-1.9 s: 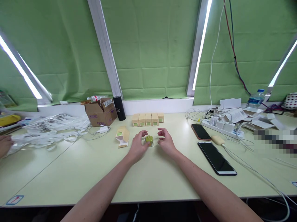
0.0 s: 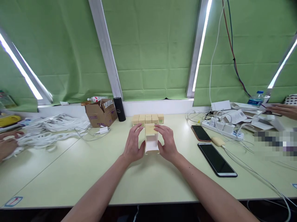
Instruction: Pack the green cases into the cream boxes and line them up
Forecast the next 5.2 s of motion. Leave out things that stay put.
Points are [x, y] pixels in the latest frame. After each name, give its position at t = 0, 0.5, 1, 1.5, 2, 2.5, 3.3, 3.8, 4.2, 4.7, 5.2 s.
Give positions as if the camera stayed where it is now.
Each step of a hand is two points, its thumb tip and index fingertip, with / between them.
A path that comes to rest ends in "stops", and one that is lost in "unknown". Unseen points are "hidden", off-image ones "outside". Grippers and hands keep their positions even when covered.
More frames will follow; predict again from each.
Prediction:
cream box with green label: [151, 137] [152, 136] [153, 134] [148, 131] [150, 131] [149, 130] [150, 131] [150, 131] [151, 133] [152, 133] [149, 130]
left hand: [145, 141]/[144, 128] [145, 140]/[147, 136] [148, 141]/[145, 130] [144, 136]/[138, 127] [146, 138]/[145, 129] [147, 137]/[146, 129] [149, 137]/[148, 130] [149, 138]/[148, 131] [146, 140]/[148, 129] [153, 143]/[149, 127] [148, 139]/[146, 128]
right hand: [158, 139]/[155, 129] [157, 140]/[154, 137] [154, 142]/[157, 128] [154, 139]/[156, 128] [156, 134]/[154, 128] [157, 135]/[152, 129] stops

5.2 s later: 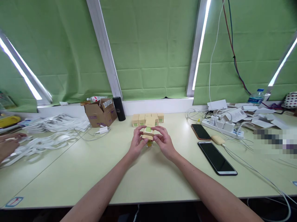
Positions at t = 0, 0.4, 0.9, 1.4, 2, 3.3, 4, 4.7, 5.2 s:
cream box with green label: [149, 129] [148, 130] [147, 131] [149, 129] [149, 128] [139, 130] [145, 138] [148, 141] [149, 143]
small green case: [150, 144] [150, 144] [150, 144] [150, 144] [150, 144] [149, 141] [155, 139] [157, 138] [160, 128]
left hand: [148, 138]/[146, 128] [147, 138]/[144, 128] [147, 137]/[144, 129] [148, 137]/[146, 129] [148, 136]/[146, 131] [140, 131]/[135, 127] [144, 140]/[142, 132] [146, 135]/[147, 133] [146, 134]/[146, 130]
right hand: [154, 136]/[152, 129] [152, 138]/[150, 131] [150, 140]/[150, 131] [152, 137]/[151, 130] [153, 135]/[151, 131] [152, 145]/[145, 141] [160, 141]/[157, 132] [161, 141]/[158, 133] [161, 132]/[162, 125]

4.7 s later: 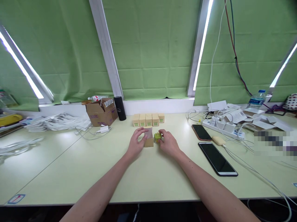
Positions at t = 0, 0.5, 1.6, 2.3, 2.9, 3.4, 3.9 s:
cream box with green label: [148, 141] [149, 143] [151, 144] stops
small green case: [157, 138] [161, 128] [157, 131] [152, 138] [151, 141] stops
right hand: [161, 141]/[159, 133] [161, 132]/[163, 124] [157, 136]/[158, 127] [156, 144]/[152, 137] [154, 139]/[151, 140] [153, 139]/[151, 140] [160, 133]/[159, 131]

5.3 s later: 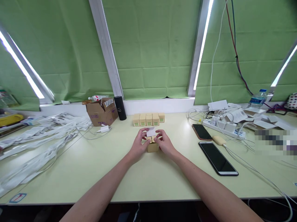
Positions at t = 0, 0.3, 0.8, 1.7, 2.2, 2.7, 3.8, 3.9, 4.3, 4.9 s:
left hand: [151, 139]/[149, 131] [151, 140]/[146, 131] [150, 140]/[148, 135] [147, 139]/[149, 137] [150, 141]/[149, 141] [150, 142]/[149, 143] [145, 139]/[149, 138] [143, 139]/[147, 135] [141, 140]/[145, 135] [144, 142]/[147, 136]
right hand: [154, 138]/[155, 133] [154, 138]/[155, 134] [154, 138]/[155, 133] [156, 140]/[155, 140] [156, 141]/[155, 142] [156, 142]/[156, 144] [158, 147]/[155, 140] [159, 147]/[156, 138] [163, 139]/[161, 134] [162, 140]/[160, 134]

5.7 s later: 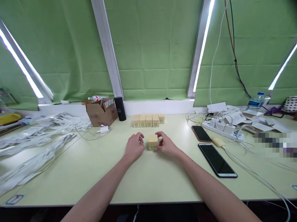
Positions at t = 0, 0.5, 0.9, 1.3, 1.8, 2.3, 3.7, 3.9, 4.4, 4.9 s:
cream box with green label: [153, 142] [162, 130] [164, 125] [163, 124] [162, 123] stops
right hand: [156, 149]/[155, 136] [164, 135]/[164, 128] [167, 130]/[168, 126] [165, 132]/[163, 128] [165, 132]/[162, 126] [163, 136]/[159, 134] [208, 157]/[217, 147] [209, 156]/[217, 146] [214, 164]/[220, 153] [224, 157]/[213, 152]

